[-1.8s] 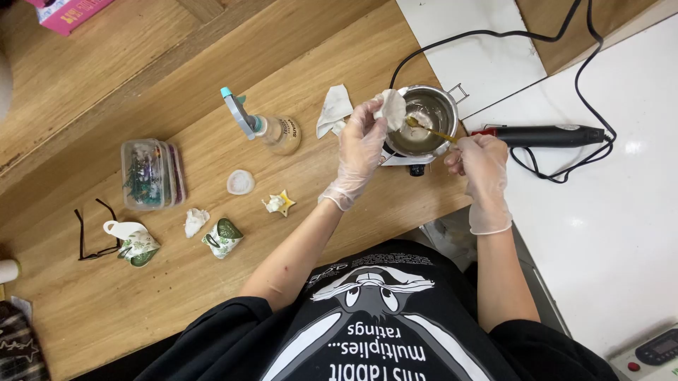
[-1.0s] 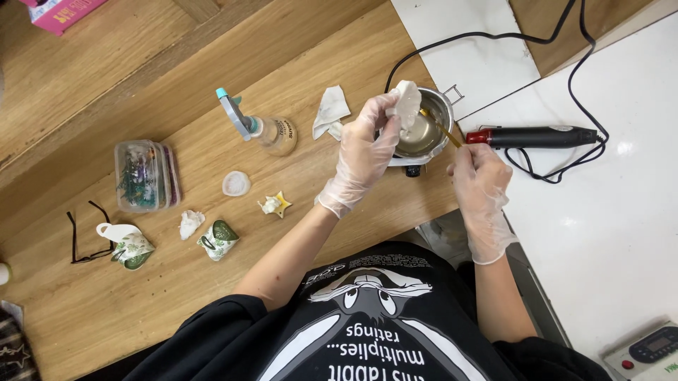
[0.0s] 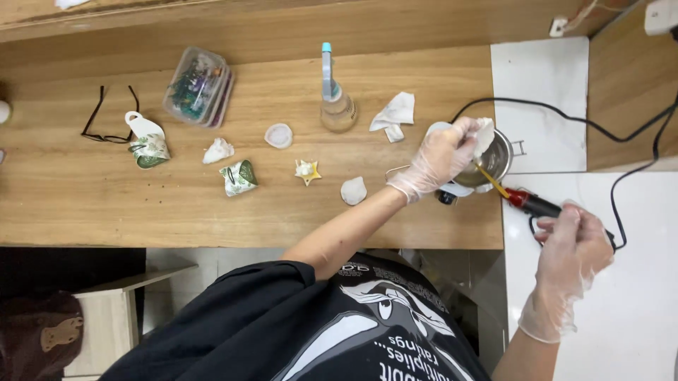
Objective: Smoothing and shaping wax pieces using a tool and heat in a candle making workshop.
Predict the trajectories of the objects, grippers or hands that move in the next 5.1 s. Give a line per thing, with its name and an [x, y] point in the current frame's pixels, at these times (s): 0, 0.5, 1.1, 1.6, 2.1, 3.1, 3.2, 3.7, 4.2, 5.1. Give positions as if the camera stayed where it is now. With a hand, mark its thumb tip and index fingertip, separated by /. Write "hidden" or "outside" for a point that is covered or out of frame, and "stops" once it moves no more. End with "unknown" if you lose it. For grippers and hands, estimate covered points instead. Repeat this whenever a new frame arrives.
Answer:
smooth white wax disc: [354, 190] [354, 190] [372, 196] [510, 152] [479, 128] [481, 142] [484, 145] [487, 148] [487, 136] [485, 127]
left hand: [475, 136]/[481, 123] [462, 123]/[464, 112] [453, 117]/[462, 106] [462, 115]/[478, 117] [471, 126]/[478, 120] [481, 140]/[485, 106] [484, 141]/[488, 108] [485, 143]/[492, 109] [484, 135]/[487, 104] [476, 126]/[473, 105]
right hand: [572, 210]/[562, 205] [366, 205]/[373, 191] [368, 197]/[380, 188] [535, 163]/[542, 157] [501, 129]/[511, 126] [501, 136]/[492, 128] [496, 136]/[493, 124] [501, 135]/[497, 133] [511, 128]/[505, 127] [492, 132]/[482, 128]

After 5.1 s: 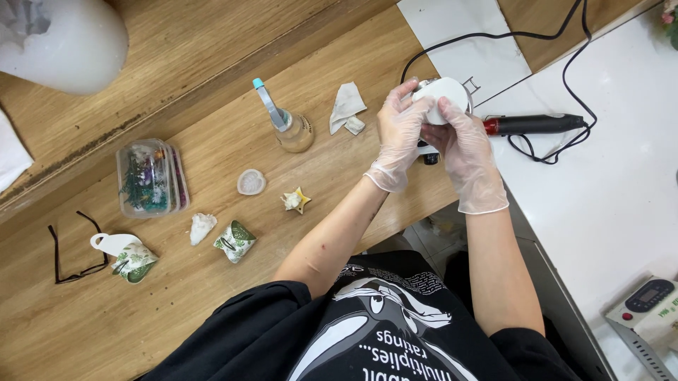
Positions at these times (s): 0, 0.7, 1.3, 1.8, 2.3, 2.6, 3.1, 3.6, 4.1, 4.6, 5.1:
gold metal spoon: [460, 128] [460, 128] [460, 128] [460, 128] [460, 128] [460, 128] [460, 128] [445, 129] [452, 130] [442, 137] [446, 134]
white wax disc with rough face: [441, 105] [442, 105] [444, 110] [508, 110] [477, 117] [453, 113] [431, 110] [410, 113] stops
smooth white wax disc: [441, 101] [442, 101] [446, 106] [515, 108] [481, 114] [455, 107] [430, 116] [410, 119] [414, 117] [406, 103] [409, 105]
left hand: [429, 100]/[415, 80] [426, 103]/[416, 86] [436, 104]/[425, 83] [436, 83]/[442, 72] [458, 130]/[476, 99] [450, 129]/[448, 113] [428, 127]/[428, 115] [409, 126]/[408, 113] [413, 126]/[412, 111] [408, 113]/[408, 103] [411, 117]/[411, 106]
right hand: [447, 101]/[435, 99] [435, 115]/[434, 102] [455, 98]/[454, 91] [528, 100]/[530, 92] [482, 108]/[492, 102] [450, 112]/[460, 105] [477, 91]/[476, 77] [450, 138]/[468, 142] [465, 147]/[465, 145] [459, 161]/[453, 165] [455, 160]/[448, 163]

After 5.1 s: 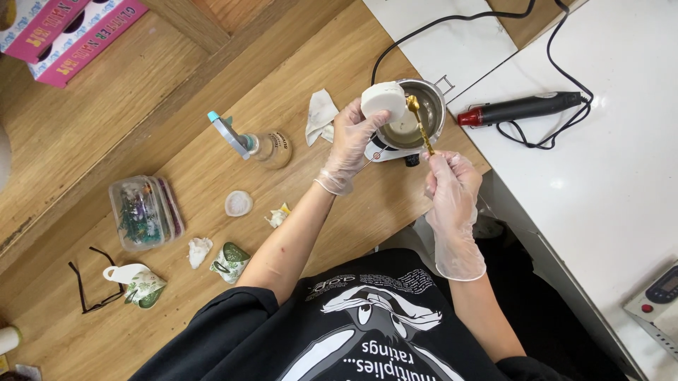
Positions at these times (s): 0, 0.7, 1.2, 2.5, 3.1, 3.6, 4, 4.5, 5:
gold metal spoon: [422, 128] [426, 131] [420, 128] [424, 128] [436, 118] [438, 124] [426, 117] [416, 120] [404, 123]
white wax disc with rough face: [383, 105] [394, 112] [393, 111] [398, 122] [396, 107] [390, 115] [376, 135] [375, 157] [374, 165]
smooth white wax disc: [382, 99] [393, 108] [391, 107] [397, 117] [396, 103] [389, 110] [375, 130] [374, 152] [374, 158]
left hand: [386, 113]/[386, 100] [392, 123]/[389, 108] [390, 122]/[390, 103] [393, 130]/[382, 127] [393, 120]/[389, 106] [388, 125]/[385, 108] [375, 147]/[377, 131] [373, 164]/[374, 146] [373, 179]/[377, 159]
right hand: [434, 155]/[428, 158] [435, 158]/[429, 159] [428, 158]/[423, 159] [441, 159]/[440, 143] [453, 155]/[453, 141] [447, 134]/[444, 124] [450, 123]/[461, 111] [352, 178]/[357, 137] [386, 183]/[383, 156]

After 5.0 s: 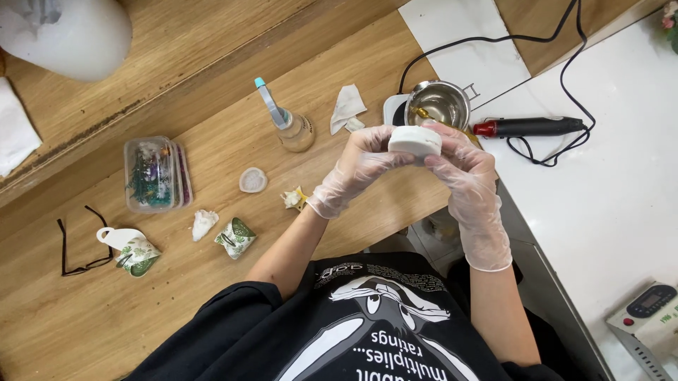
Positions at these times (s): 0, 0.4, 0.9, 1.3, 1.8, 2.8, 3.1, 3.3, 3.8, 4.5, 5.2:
white wax disc with rough face: [414, 144] [417, 149] [424, 139] [435, 120] [435, 111] [434, 110] [434, 111] [434, 111] [432, 112] [442, 112] [439, 116]
smooth white wax disc: [415, 138] [418, 144] [424, 134] [436, 115] [436, 107] [435, 106] [435, 107] [435, 107] [433, 108] [442, 108] [439, 112]
left hand: [410, 158]/[414, 141] [414, 166]/[418, 148] [420, 151]/[423, 137] [430, 132]/[438, 114] [424, 110]/[431, 105] [423, 107]/[431, 95] [423, 106]/[429, 96] [423, 106]/[428, 98] [423, 107]/[428, 97] [425, 115]/[438, 98] [426, 118]/[437, 104]
right hand: [426, 159]/[424, 136] [426, 169]/[426, 137] [444, 140]/[436, 123] [448, 127]/[450, 115] [444, 124]/[443, 109] [442, 126]/[450, 114] [438, 126]/[446, 113] [440, 127]/[452, 116] [440, 128]/[447, 117] [445, 133]/[447, 90] [443, 134]/[453, 121]

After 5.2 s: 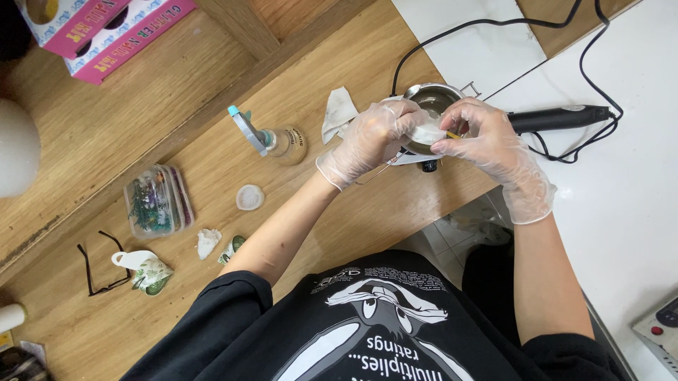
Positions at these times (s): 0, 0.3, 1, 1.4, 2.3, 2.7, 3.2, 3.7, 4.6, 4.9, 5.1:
white wax disc with rough face: [426, 132] [426, 132] [422, 124] [423, 128] [430, 139] [387, 138] [407, 128] [427, 127] [424, 135] stops
smooth white wax disc: [426, 128] [427, 128] [417, 127] [418, 132] [426, 144] [384, 143] [407, 133] [424, 133] [421, 140] stops
left hand: [412, 134]/[421, 121] [413, 134]/[422, 122] [414, 136]/[422, 122] [417, 143]/[421, 128] [421, 154]/[421, 142] [383, 153]/[382, 140] [403, 143]/[406, 125] [420, 144]/[429, 129] [417, 150]/[429, 123] [403, 145]/[413, 132] [396, 144]/[409, 136]
right hand: [431, 152]/[443, 135] [437, 144]/[453, 137] [446, 133]/[439, 123] [450, 127]/[448, 126] [447, 110]/[449, 104] [432, 104]/[437, 118] [446, 126]/[428, 116] [457, 135]/[456, 127] [449, 130]/[443, 122] [445, 129]/[439, 122] [441, 128]/[438, 123]

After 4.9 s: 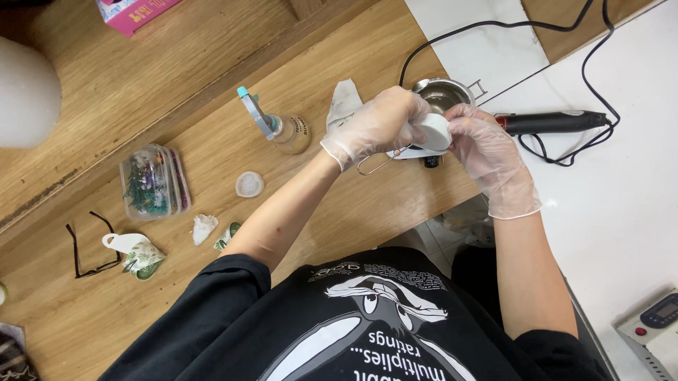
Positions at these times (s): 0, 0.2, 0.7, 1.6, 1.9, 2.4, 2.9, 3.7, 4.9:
white wax disc with rough face: [433, 130] [431, 131] [431, 136] [430, 132] [430, 131] [423, 105] [429, 104] [435, 105] [417, 89]
smooth white wax disc: [430, 134] [427, 135] [429, 140] [428, 137] [427, 137] [413, 107] [419, 106] [427, 108] [407, 90]
left hand: [412, 137]/[423, 125] [405, 137]/[418, 129] [411, 133]/[414, 125] [426, 136]/[415, 129] [421, 144]/[417, 133] [411, 114]/[426, 101] [414, 110]/[433, 101] [423, 115]/[436, 110] [404, 95]/[416, 89]
right hand: [454, 124]/[448, 118] [450, 124]/[447, 119] [445, 121]/[443, 120] [424, 122]/[424, 120] [448, 115]/[447, 108] [455, 128]/[439, 106] [443, 127]/[442, 114] [457, 117]/[458, 116] [449, 107]/[445, 85]

